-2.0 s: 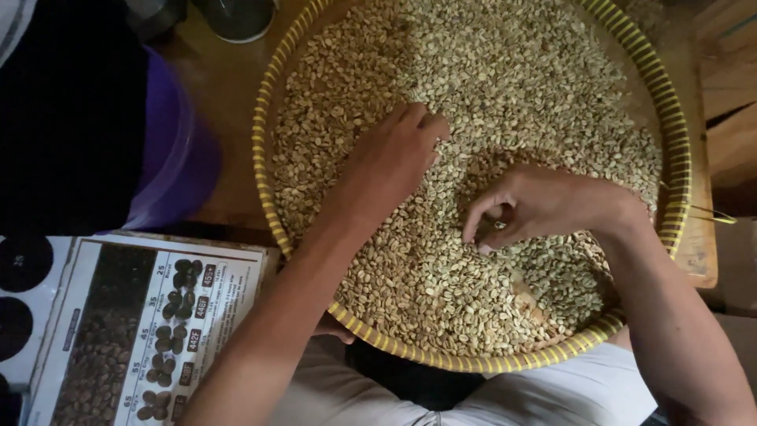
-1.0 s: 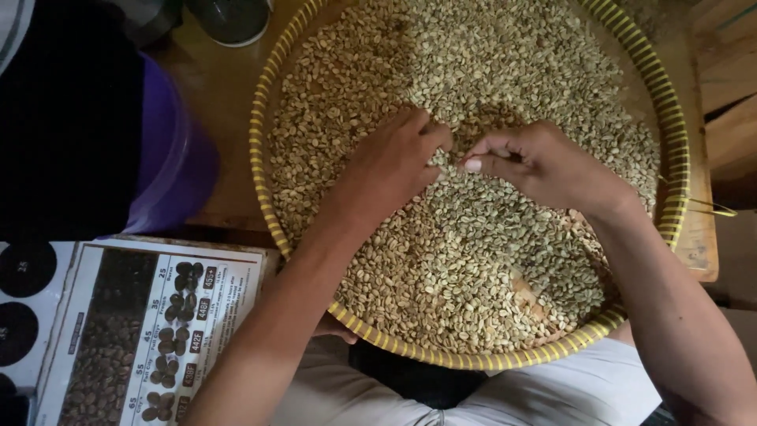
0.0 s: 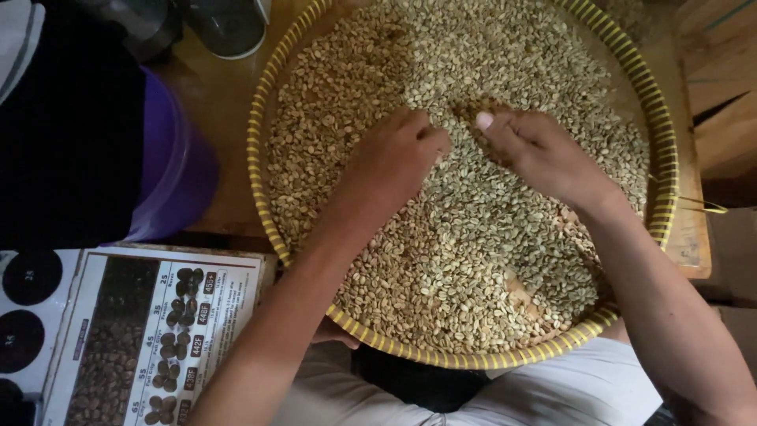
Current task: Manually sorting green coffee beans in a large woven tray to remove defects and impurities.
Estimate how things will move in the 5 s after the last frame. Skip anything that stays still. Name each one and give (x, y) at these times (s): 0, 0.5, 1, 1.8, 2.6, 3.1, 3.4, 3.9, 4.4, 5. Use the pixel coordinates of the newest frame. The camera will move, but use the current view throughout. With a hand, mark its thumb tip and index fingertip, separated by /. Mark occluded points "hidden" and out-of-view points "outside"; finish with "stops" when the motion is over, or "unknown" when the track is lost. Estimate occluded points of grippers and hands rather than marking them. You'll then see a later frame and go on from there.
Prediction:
small bunch of dark coffee beans: hidden hidden hidden hidden (507, 153) (518, 142) (515, 142) hidden hidden hidden
left hand: (432, 158)/(430, 150) (401, 140)/(391, 128) (413, 115)/(418, 113) (418, 115)/(421, 123) (419, 136)/(422, 131) (433, 154)/(436, 143) (429, 168)/(430, 154) (431, 174)/(428, 158) (415, 146)/(420, 136) (396, 137)/(408, 124)
right hand: (483, 121)/(493, 162) (489, 134)/(465, 138) (470, 202)/(450, 207) (476, 152)/(464, 167) (491, 122)/(454, 122) (502, 111)/(472, 108) (507, 106)/(473, 115) (490, 138)/(481, 150) (467, 195)/(444, 189) (457, 171)/(433, 133)

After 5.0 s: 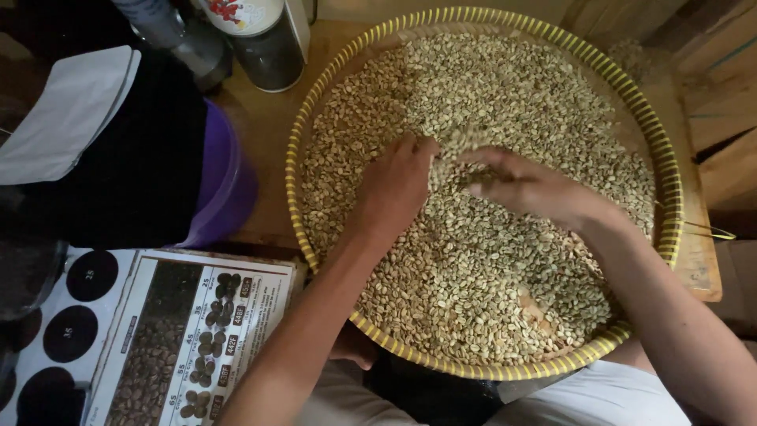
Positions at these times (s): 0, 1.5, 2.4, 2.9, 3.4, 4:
left hand: (418, 163)/(429, 151) (439, 182)/(440, 179) (434, 173)/(438, 176) (432, 174)/(432, 180) (428, 178)/(440, 179) (428, 177)/(432, 182)
right hand: (474, 192)/(452, 159) (476, 217)/(462, 211) (484, 192)/(471, 183) (495, 186)/(480, 172) (497, 184)/(480, 170) (497, 198)/(479, 194)

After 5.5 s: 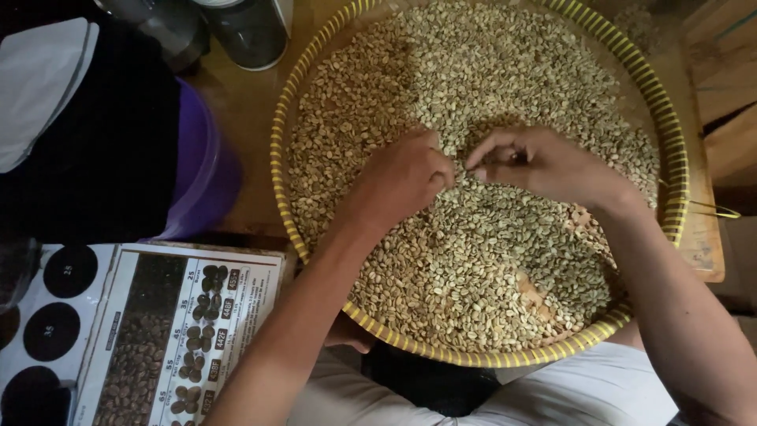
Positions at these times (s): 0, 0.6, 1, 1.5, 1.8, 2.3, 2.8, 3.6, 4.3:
left hand: (439, 171)/(446, 177) (434, 163)/(430, 168) (434, 163)/(432, 169) (434, 172)/(435, 174) (434, 178)/(432, 178) (442, 178)/(438, 179) (446, 160)/(443, 164) (435, 158)/(430, 161) (445, 176)/(437, 158)
right hand: (483, 174)/(475, 171) (492, 181)/(474, 177) (488, 185)/(469, 178) (481, 192)/(463, 182) (483, 181)/(471, 170) (480, 182)/(471, 171) (480, 174)/(476, 170) (486, 206)/(482, 190) (490, 177)/(483, 160)

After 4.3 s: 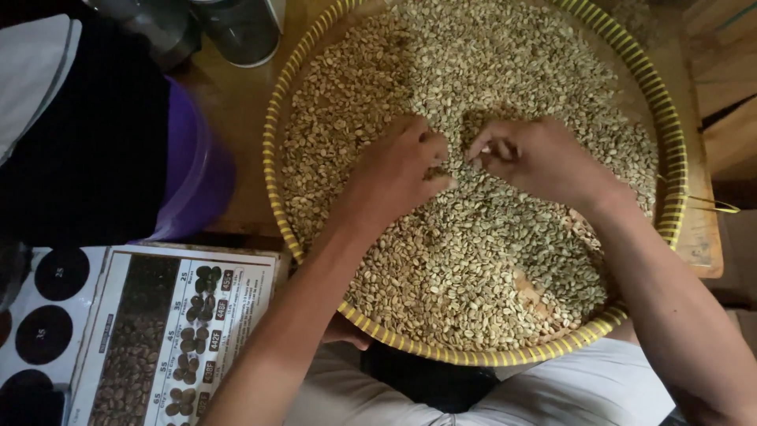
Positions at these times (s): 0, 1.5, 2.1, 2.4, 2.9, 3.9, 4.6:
left hand: (442, 172)/(433, 154) (433, 158)/(423, 170) (447, 184)/(447, 178) (444, 171)/(438, 169) (448, 176)/(443, 177) (447, 178)/(447, 167) (445, 169)/(446, 165)
right hand: (487, 173)/(480, 156) (499, 183)/(479, 183) (492, 192)/(478, 185) (488, 200)/(470, 188) (485, 208)/(463, 191) (488, 236)/(467, 198) (501, 196)/(500, 179)

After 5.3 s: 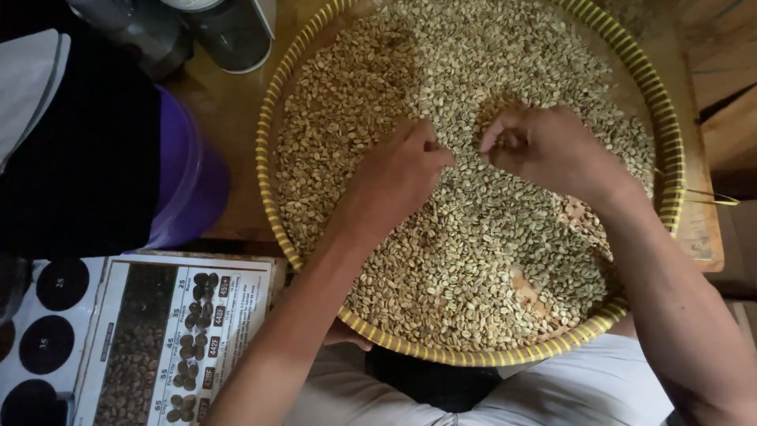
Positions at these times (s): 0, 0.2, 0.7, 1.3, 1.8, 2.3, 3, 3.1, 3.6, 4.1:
left hand: (428, 163)/(433, 167) (429, 169)/(439, 172) (438, 157)/(433, 164) (436, 162)/(430, 161) (449, 176)/(435, 155) (420, 145)/(421, 139) (432, 182)/(436, 177) (427, 164)/(433, 161) (427, 157)/(431, 152) (447, 196)/(440, 167)
right hand: (500, 160)/(488, 153) (492, 174)/(478, 169) (491, 205)/(471, 185) (492, 164)/(479, 148) (481, 163)/(478, 144) (454, 221)/(439, 206) (475, 151)/(503, 185) (466, 180)/(499, 197) (462, 221)/(450, 206) (494, 144)/(487, 165)

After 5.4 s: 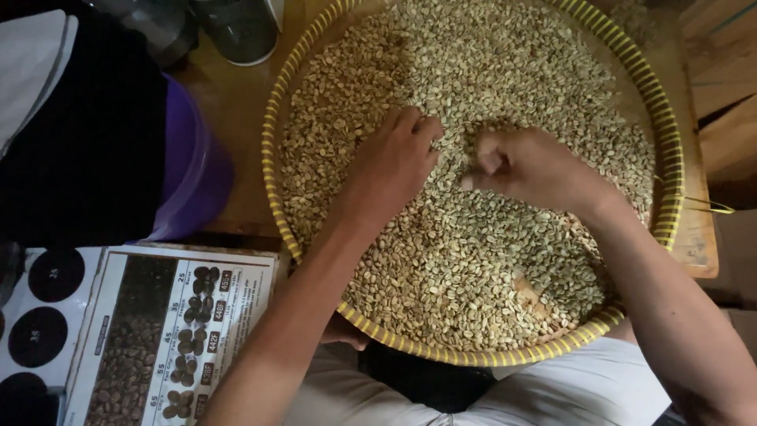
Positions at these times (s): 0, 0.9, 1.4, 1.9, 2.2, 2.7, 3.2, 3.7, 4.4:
left hand: (429, 145)/(430, 134) (436, 151)/(425, 131) (414, 139)/(423, 133) (415, 143)/(424, 137) (414, 141)/(424, 135) (410, 138)/(417, 126) (428, 134)/(420, 134) stops
right hand: (479, 188)/(493, 177) (471, 170)/(488, 173) (484, 176)/(478, 162) (495, 142)/(482, 104) (502, 133)/(487, 108) (476, 194)/(446, 191) (461, 222)/(448, 197) (457, 217)/(439, 205) (461, 198)/(443, 177)

